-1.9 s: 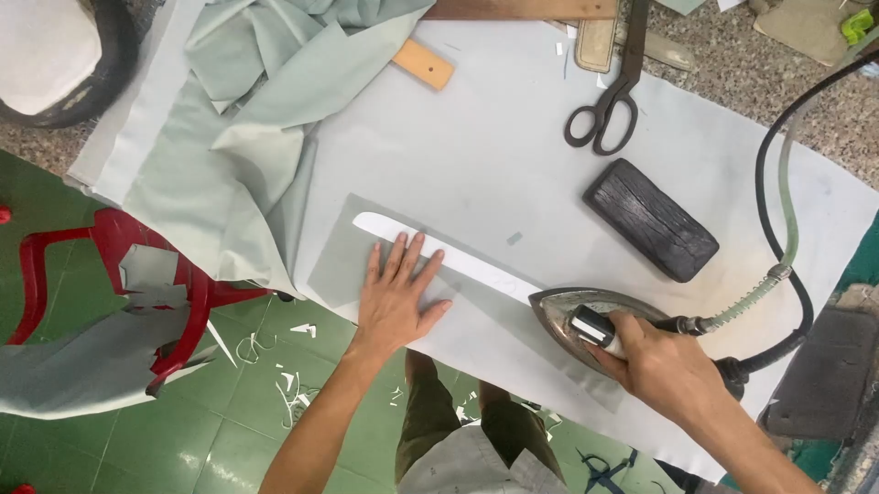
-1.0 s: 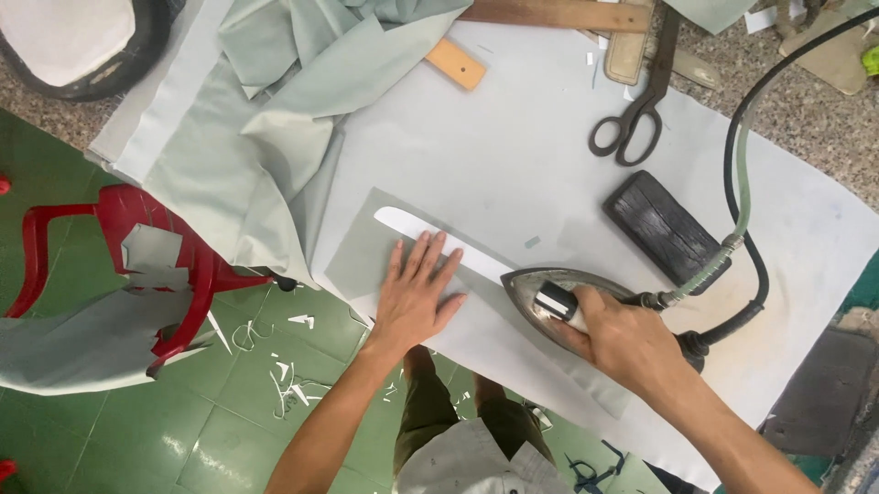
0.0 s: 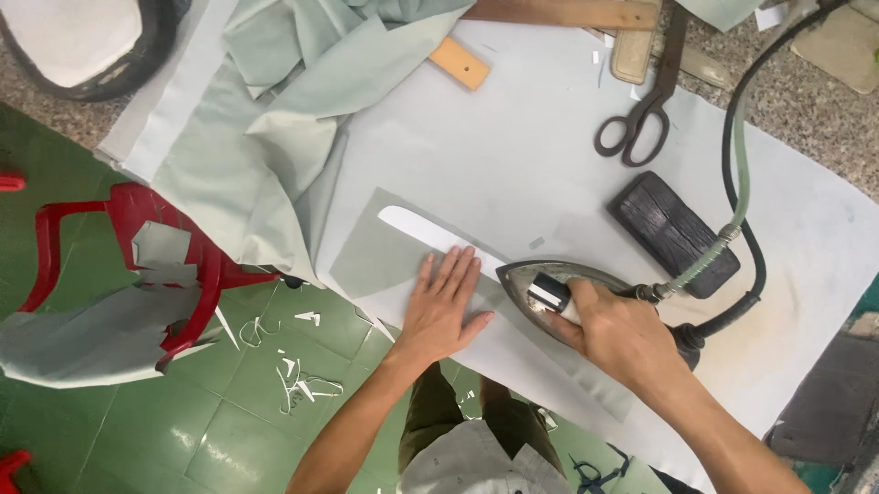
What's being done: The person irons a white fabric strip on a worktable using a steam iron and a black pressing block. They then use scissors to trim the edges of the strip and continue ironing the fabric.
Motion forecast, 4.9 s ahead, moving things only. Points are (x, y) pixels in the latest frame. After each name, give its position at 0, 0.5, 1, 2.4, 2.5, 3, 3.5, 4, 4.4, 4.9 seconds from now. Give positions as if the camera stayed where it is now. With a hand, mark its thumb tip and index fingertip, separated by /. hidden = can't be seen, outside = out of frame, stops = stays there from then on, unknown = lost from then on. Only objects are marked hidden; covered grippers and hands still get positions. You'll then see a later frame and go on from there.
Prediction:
steam iron: (584, 307) (581, 309) (583, 307) (541, 284) (543, 286) (549, 296) (551, 299) (567, 303) (565, 300) (564, 297)
black pressing block: (673, 235) (673, 235) (673, 235) (673, 235) (673, 235) (673, 235) (673, 235) (677, 248) (632, 241) (526, 113)
left hand: (493, 313)/(478, 259) (422, 292)/(411, 280) (435, 282)/(433, 236) (437, 283)/(428, 234) (438, 283)/(428, 233) (438, 283)/(430, 233) (437, 278)/(431, 232) (615, 226)/(655, 192) (582, 244)/(634, 217) (498, 155)/(529, 110)
right hand: (546, 318)/(577, 297) (558, 322)/(569, 280) (555, 325)/(570, 279) (507, 291)/(538, 267) (509, 292)/(539, 271) (515, 298)/(545, 282) (514, 300)/(546, 290) stops

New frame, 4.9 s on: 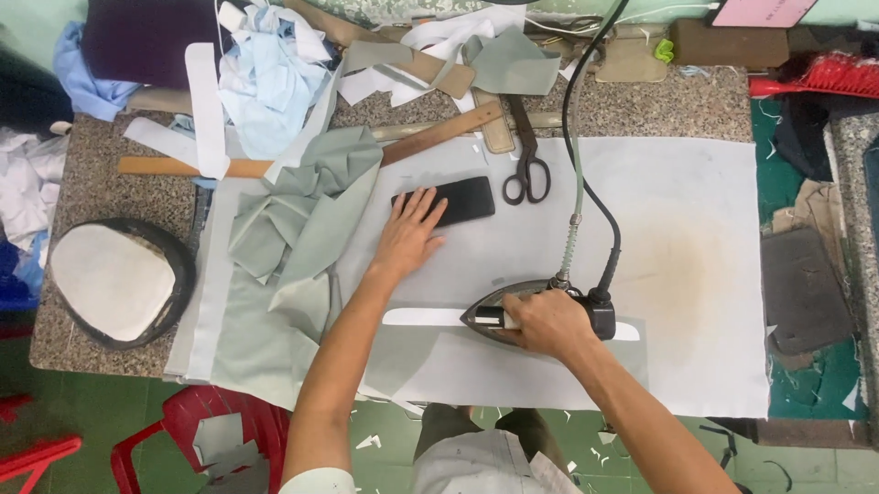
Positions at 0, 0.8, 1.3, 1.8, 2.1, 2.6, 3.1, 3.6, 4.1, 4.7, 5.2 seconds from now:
steam iron: (534, 314) (533, 327) (541, 328) (559, 325) (548, 322) (544, 322) (622, 326) (646, 330) (572, 319) stops
left hand: (443, 239)/(447, 201) (378, 340)/(343, 328) (703, 353)/(646, 326) (692, 349)/(637, 326) (693, 352)/(637, 326) (690, 349)/(635, 325) (656, 379)/(643, 380) (487, 335)/(457, 317) (461, 329)/(431, 301) (355, 335)/(321, 325) (384, 327)/(356, 315)
right hand: (504, 335)/(522, 316) (505, 334)/(499, 307) (501, 336)/(522, 313) (523, 331)/(543, 312) (515, 331)/(533, 306) (509, 330)/(524, 306) (591, 337)/(609, 315) (626, 344)/(642, 316) (552, 330)/(572, 305) (540, 332)/(558, 307) (546, 332)/(557, 302)

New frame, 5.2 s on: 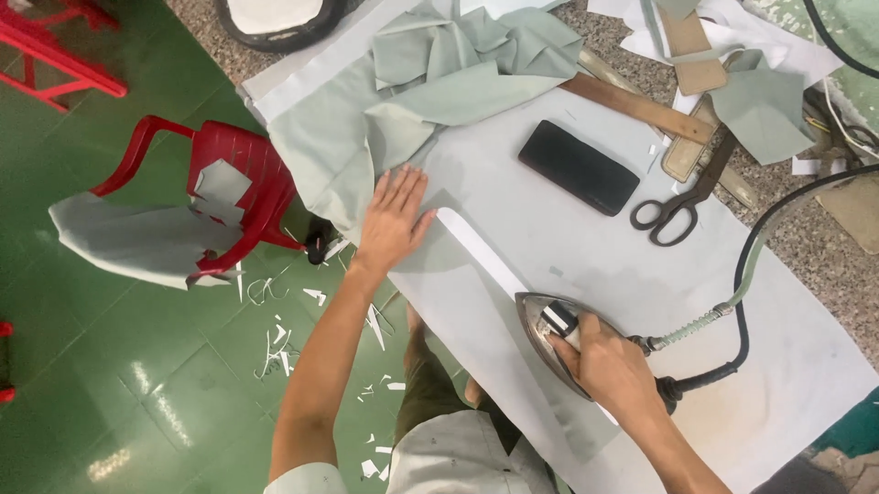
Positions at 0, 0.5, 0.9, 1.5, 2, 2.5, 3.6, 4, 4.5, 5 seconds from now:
steam iron: (585, 346) (556, 306) (551, 298) (572, 325) (543, 289) (540, 288) (517, 256) (515, 254) (511, 247) (518, 258)
left hand: (436, 208)/(424, 176) (343, 184)/(338, 218) (424, 232)/(402, 239) (462, 278)/(468, 239) (462, 272)/(467, 231) (450, 263)/(445, 227) (431, 240)/(428, 208) (439, 247)/(439, 210) (440, 251)/(439, 218) (450, 264)/(451, 223)
right hand: (556, 341)/(587, 329) (525, 313)/(558, 299) (526, 307)/(550, 284) (543, 334)/(570, 314) (509, 295)/(539, 275) (510, 295)/(540, 273) (487, 261)/(516, 244) (486, 259)/(513, 240) (481, 255)/(511, 236) (488, 268)/(520, 246)

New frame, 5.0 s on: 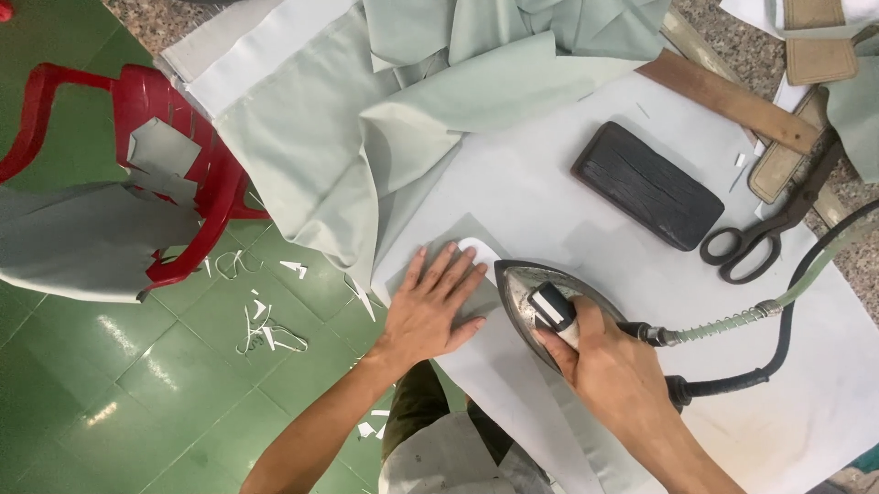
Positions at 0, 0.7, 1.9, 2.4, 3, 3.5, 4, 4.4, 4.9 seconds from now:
steam iron: (580, 325) (569, 306) (721, 380) (717, 372) (568, 307) (560, 297) (557, 292) (554, 296) (558, 303)
left hand: (487, 319)/(486, 265) (472, 301)/(457, 255) (486, 269)/(453, 247) (477, 304)/(474, 257) (477, 304)/(473, 257) (477, 302)/(471, 255) (473, 298)/(474, 255) (468, 292)/(467, 253) (472, 285)/(462, 255)
right hand: (541, 338)/(580, 305) (531, 317)/(568, 285) (721, 448)/(773, 414) (704, 374)/(733, 346) (534, 311)/(568, 287) (524, 300)/(556, 280) (519, 297)/(554, 275) (517, 298)/(556, 284) (520, 305)/(558, 292)

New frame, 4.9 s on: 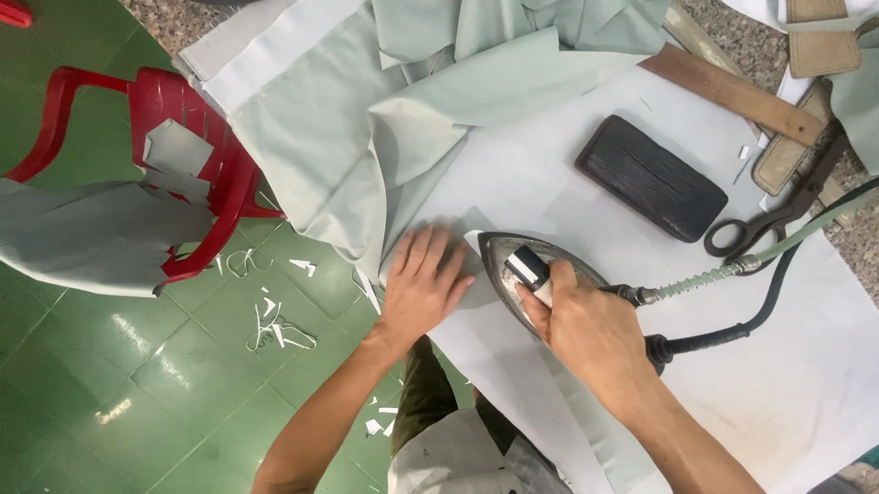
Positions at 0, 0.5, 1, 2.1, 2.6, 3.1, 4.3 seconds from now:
steam iron: (560, 291) (557, 288) (556, 287) (627, 380) (729, 391) (751, 394) (588, 333)
left hand: (476, 275)/(466, 245) (476, 311)/(481, 254) (476, 309)/(479, 250) (481, 257)/(458, 240) (492, 262)/(470, 228) (493, 300)/(479, 250) (436, 207)/(456, 168)
right hand: (523, 293)/(561, 280) (521, 286)/(558, 275) (518, 286)/(557, 279) (600, 388)/(633, 357) (724, 374)/(757, 371) (756, 376)/(782, 361) (568, 331)/(581, 335)

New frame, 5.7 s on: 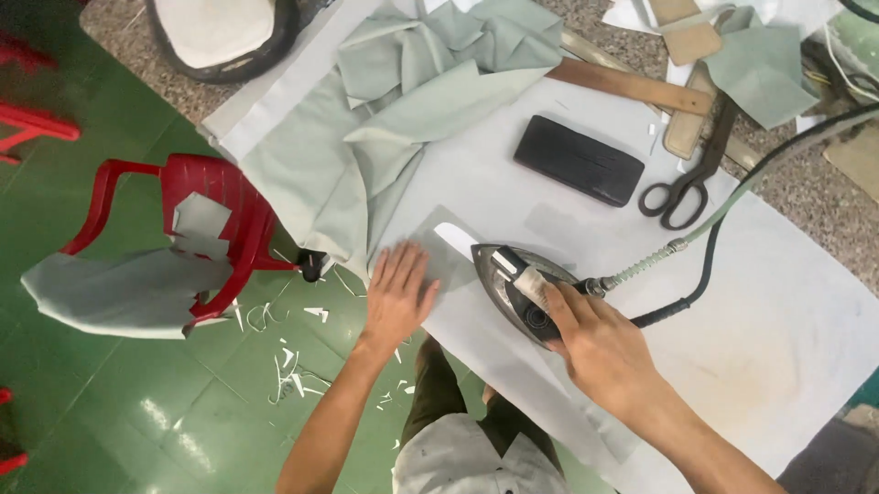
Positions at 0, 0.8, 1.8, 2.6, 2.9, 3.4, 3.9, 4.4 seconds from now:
steam iron: (538, 294) (564, 301) (492, 237) (485, 234) (483, 251) (491, 260) (479, 248) (461, 232)
black pressing block: (578, 161) (578, 161) (578, 161) (460, 26) (353, 303) (631, 389) (624, 391) (624, 391)
left hand: (436, 279)/(426, 254) (464, 277)/(452, 237) (491, 142)/(484, 111) (457, 81)/outside (347, 327)/(333, 314) (644, 414)/(663, 396) (448, 293)/(412, 264) (450, 293)/(402, 268)
right hand: (551, 342)/(550, 290) (542, 314)/(556, 276) (443, 239)/(476, 230) (446, 228)/(459, 215) (445, 232)/(461, 220) (444, 242)/(478, 234) (436, 237)/(470, 225) (420, 222)/(455, 205)

